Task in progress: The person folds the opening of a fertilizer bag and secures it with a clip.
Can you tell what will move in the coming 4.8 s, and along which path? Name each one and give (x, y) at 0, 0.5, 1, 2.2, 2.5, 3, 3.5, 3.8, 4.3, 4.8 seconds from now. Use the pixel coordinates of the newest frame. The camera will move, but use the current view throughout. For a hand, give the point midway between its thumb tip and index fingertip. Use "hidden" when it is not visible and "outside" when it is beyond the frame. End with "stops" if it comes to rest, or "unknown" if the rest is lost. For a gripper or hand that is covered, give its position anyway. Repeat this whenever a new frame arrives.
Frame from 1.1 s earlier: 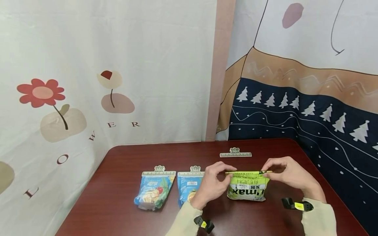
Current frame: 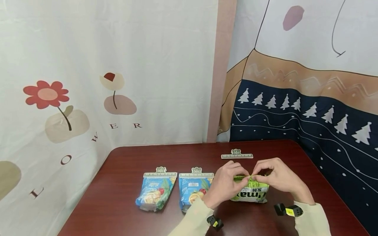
left hand: (244, 178) (242, 177) (240, 177) (236, 179) (235, 179) (232, 178) (230, 178) (228, 178) stops
right hand: (247, 179) (248, 177) (251, 177) (257, 178) (257, 179) (260, 178) (261, 178) (264, 178) stops

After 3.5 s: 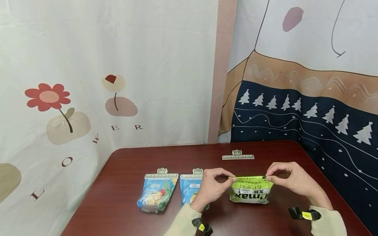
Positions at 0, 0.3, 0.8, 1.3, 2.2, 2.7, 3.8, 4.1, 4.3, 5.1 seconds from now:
left hand: (232, 179) (229, 179) (229, 179) (228, 177) (233, 155) (233, 151) (231, 152) (231, 154) (231, 153) (235, 154)

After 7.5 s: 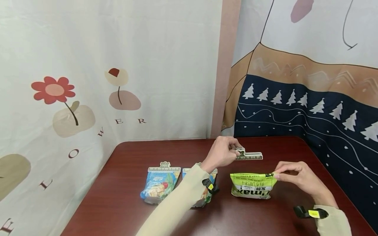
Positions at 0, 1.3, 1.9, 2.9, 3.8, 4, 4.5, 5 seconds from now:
wide white bag clip: (245, 155) (250, 169) (252, 170) (255, 173) (259, 174) (259, 174) (256, 174) (254, 173)
left hand: (235, 151) (238, 166) (240, 167) (248, 171) (254, 173) (254, 174) (247, 176) (233, 176)

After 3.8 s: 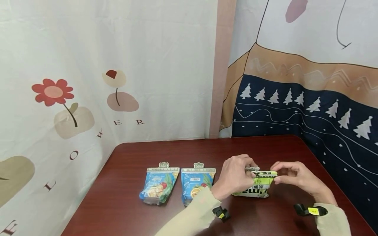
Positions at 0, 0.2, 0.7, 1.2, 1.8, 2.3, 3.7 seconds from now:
green and white fertilizer bag: (253, 186) (252, 186) (251, 185) (250, 185) (247, 185) (244, 185) (241, 182)
wide white bag clip: (256, 173) (256, 173) (253, 173) (252, 172) (247, 167) (243, 164) (237, 163)
left hand: (251, 172) (251, 173) (244, 175) (230, 176) (225, 169) (222, 166) (217, 169)
right hand: (269, 177) (268, 176) (267, 176) (265, 176) (260, 173) (256, 169) (247, 167)

